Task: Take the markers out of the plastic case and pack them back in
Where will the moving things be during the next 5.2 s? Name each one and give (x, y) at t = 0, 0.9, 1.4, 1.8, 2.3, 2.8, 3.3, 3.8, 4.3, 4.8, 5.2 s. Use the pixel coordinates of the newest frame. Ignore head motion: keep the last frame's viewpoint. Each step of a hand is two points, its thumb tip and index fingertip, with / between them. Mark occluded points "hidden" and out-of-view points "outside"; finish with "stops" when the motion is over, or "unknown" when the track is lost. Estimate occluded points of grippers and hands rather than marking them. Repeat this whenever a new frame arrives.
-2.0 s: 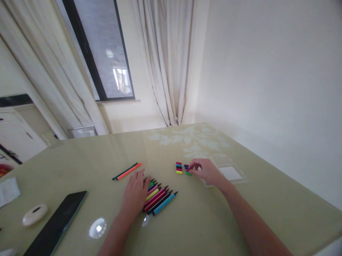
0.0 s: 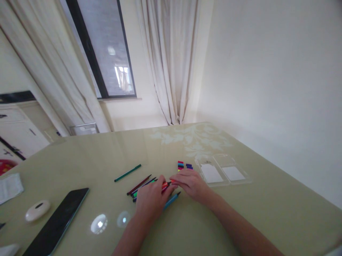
orange marker: (164, 186) (139, 181) (139, 181) (139, 181) (139, 181) (139, 181) (139, 181) (139, 181) (139, 181) (138, 179) (138, 176)
dark green marker: (128, 173) (129, 172) (150, 171) (161, 183) (151, 186) (133, 177) (134, 178) (135, 180) (136, 181) (136, 178) (137, 174)
light blue marker: (168, 203) (168, 203) (168, 203) (168, 203) (168, 203) (168, 203) (168, 203) (168, 203) (166, 201) (160, 195) (156, 192)
black marker: (161, 201) (161, 201) (161, 201) (161, 201) (161, 201) (161, 201) (161, 201) (161, 201) (162, 200) (158, 193) (153, 189)
yellow marker: (150, 196) (150, 196) (150, 196) (150, 196) (150, 196) (150, 196) (150, 196) hidden hidden hidden (147, 186)
pink marker: (156, 197) (156, 197) (156, 197) (156, 197) (156, 197) (156, 197) (156, 197) (156, 197) (157, 196) (153, 191) (150, 188)
red marker: (158, 199) (158, 199) (158, 199) (158, 199) (158, 199) (158, 199) (158, 199) (158, 199) (159, 198) (155, 192) (152, 189)
orange marker cap: (174, 183) (181, 175) hidden hidden hidden (181, 175) stops
dark green marker cap: (138, 166) (139, 167) (159, 166) (172, 179) (175, 174) (191, 160) (189, 162) stops
left hand: (171, 183)/(163, 187) (129, 173)/(127, 169) (146, 172)/(149, 172) (167, 182)/(167, 180) (163, 179)/(157, 183) (135, 175)/(136, 171) (141, 174)/(142, 175) (158, 180)/(146, 170) (171, 197)/(152, 174) (166, 191)/(146, 172) (161, 189)/(145, 169)
right hand: (174, 181)/(169, 180) (181, 174)/(181, 175) (177, 172)/(176, 166) (172, 179)/(168, 179) (176, 171)/(173, 173) (193, 160)/(190, 160) (191, 162)/(189, 163) (191, 163)/(189, 164) (192, 163)/(189, 163) (198, 159)/(192, 156) (200, 161)/(199, 163)

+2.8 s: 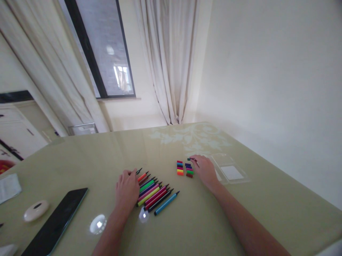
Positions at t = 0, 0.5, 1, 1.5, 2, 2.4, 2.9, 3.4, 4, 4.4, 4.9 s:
clear plastic marker case: (220, 169) (220, 169) (220, 169) (220, 169) (220, 169) (220, 169) (215, 170) (212, 169) (210, 169) (207, 169) (205, 169)
orange marker: (138, 181) (138, 181) (138, 181) (138, 181) (137, 179) (137, 176) (137, 175) (138, 174) stops
dark green marker: (132, 177) (133, 178) (134, 179) (135, 181) (135, 178) (136, 173) (136, 172) (136, 171) stops
light blue marker: (167, 203) (167, 203) (167, 203) (165, 200) (159, 194) (155, 191) (156, 190) stops
black marker: (160, 201) (160, 201) (160, 201) (162, 199) (157, 193) (153, 189) stops
yellow marker: (149, 196) (149, 196) hidden hidden hidden (147, 186) (147, 183) stops
pink marker: (156, 196) (156, 196) (156, 196) (156, 196) (152, 190) (149, 188) (150, 186) stops
red marker: (157, 199) (157, 199) (157, 199) (158, 198) (154, 192) (151, 188) (152, 187) stops
brown marker cap: (190, 176) (190, 176) (190, 176) (190, 176) (190, 176) (190, 176) (190, 176) (188, 176) (186, 175) (183, 175) (180, 175)
dark green marker cap: (190, 159) (188, 162) (188, 162) (188, 162) (188, 162) (188, 162) (188, 162) (186, 162) (184, 162) (182, 162) (179, 161)
bright green marker cap: (190, 172) (190, 172) (190, 172) (190, 172) (190, 172) (190, 172) (190, 172) (188, 173) (185, 172) (183, 172) (180, 171)
purple marker cap: (189, 169) (189, 169) (189, 169) (189, 169) (189, 169) (189, 169) (189, 169) (187, 169) (184, 168) (183, 168) (180, 168)
dark blue marker cap: (188, 166) (188, 166) (188, 166) (188, 166) (188, 166) (188, 166) (188, 166) (186, 166) (184, 166) (182, 165) (179, 165)
left hand: (134, 175)/(136, 171) (141, 174)/(141, 174) (157, 179)/(146, 170) (170, 197)/(151, 173) (165, 191)/(146, 171) (160, 189)/(144, 169) (161, 187)/(143, 171) (161, 185)/(145, 169) stops
right hand: (192, 160)/(189, 159) (190, 162)/(188, 163) (190, 162)/(188, 163) (191, 163)/(188, 163) (197, 159)/(191, 156) (199, 161)/(198, 162) (193, 163)/(192, 162) (190, 164)/(188, 162) (188, 165)/(186, 163) (186, 166)/(184, 164) (184, 168)/(181, 166)

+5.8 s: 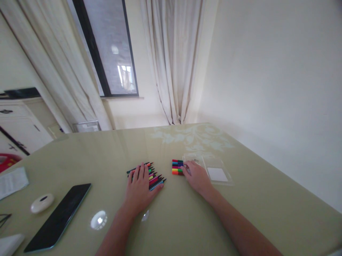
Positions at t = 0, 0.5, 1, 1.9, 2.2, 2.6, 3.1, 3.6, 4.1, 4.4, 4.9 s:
light blue marker: (155, 186) (155, 186) (155, 186) (155, 186) (153, 184) (152, 184) (152, 185) (152, 185) (154, 185) (156, 185) (160, 173)
right hand: (183, 167)/(183, 166) (177, 174)/(181, 167) (178, 172)/(181, 167) (182, 166)/(184, 164) (188, 164)/(188, 163) (186, 165)/(186, 164) (189, 166)/(188, 164) (183, 162)/(182, 163) (172, 159)/(172, 162) (168, 161)/(168, 163) (179, 163)/(178, 161)

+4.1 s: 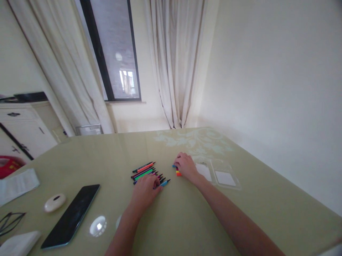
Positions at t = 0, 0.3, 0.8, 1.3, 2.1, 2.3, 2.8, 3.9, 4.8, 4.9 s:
light blue marker: (159, 187) (160, 187) (165, 175) (166, 176) (170, 177) (170, 178) (175, 202) (171, 203) stops
black marker: hidden hidden hidden hidden hidden hidden (154, 187) (156, 189) (163, 178) (164, 178)
light blue marker cap: (175, 166) (178, 165) (184, 163) (183, 168) (180, 173) (180, 175) (185, 196) stops
black marker cap: (179, 168) (179, 168) (179, 168) (179, 168) (179, 168) (179, 168) (179, 168) (170, 175) (177, 172) (177, 172)
left hand: (159, 186)/(158, 187) (161, 187)/(161, 186) (167, 175)/(166, 174) (167, 176)/(167, 175) (169, 177)/(170, 178) (170, 179)/(170, 179) (178, 206)/(178, 203) (155, 188)/(155, 189) (165, 179)/(165, 178) (166, 179)/(167, 177)
right hand: (176, 162)/(175, 165) (171, 164)/(172, 165) (183, 165)/(182, 163) (181, 171)/(180, 168) (178, 176)/(178, 173) (178, 178)/(178, 174) (186, 165)/(186, 167) (170, 176)/(168, 174) (177, 172)/(173, 172) (176, 173)/(172, 173)

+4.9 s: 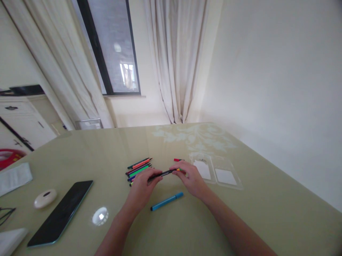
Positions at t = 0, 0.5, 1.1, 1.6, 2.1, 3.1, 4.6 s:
orange marker: (140, 164) (140, 164) (140, 164) (140, 164) (140, 164) (157, 162) (163, 169)
black marker: (160, 175) (163, 176) (164, 196) stops
black marker cap: (173, 170) (174, 173) (175, 188) stops
left hand: (162, 176)/(163, 174) (162, 177)/(165, 176) (159, 186)/(158, 186) (132, 167)/(134, 166) (134, 167)/(135, 166) (151, 164)/(152, 161) (161, 172)/(161, 170)
right hand: (173, 170)/(169, 170) (172, 173)/(170, 173) (178, 169)/(176, 171) (176, 173)/(176, 173) (175, 174)/(174, 173) (176, 165)/(174, 165) (175, 169)/(173, 167)

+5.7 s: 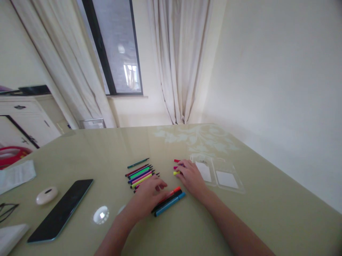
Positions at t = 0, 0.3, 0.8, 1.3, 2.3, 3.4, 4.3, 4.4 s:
yellow marker: (142, 181) (143, 180) (153, 175) (160, 175) (162, 194) stops
yellow marker cap: (176, 173) (176, 173) (176, 167) (174, 170) (172, 188) stops
left hand: (166, 190)/(165, 189) (142, 176)/(144, 179) (153, 173)/(154, 175) (159, 177)/(160, 176) (159, 187)/(159, 189) (145, 179)/(146, 177) (146, 177)/(145, 176) (146, 175)/(146, 175)

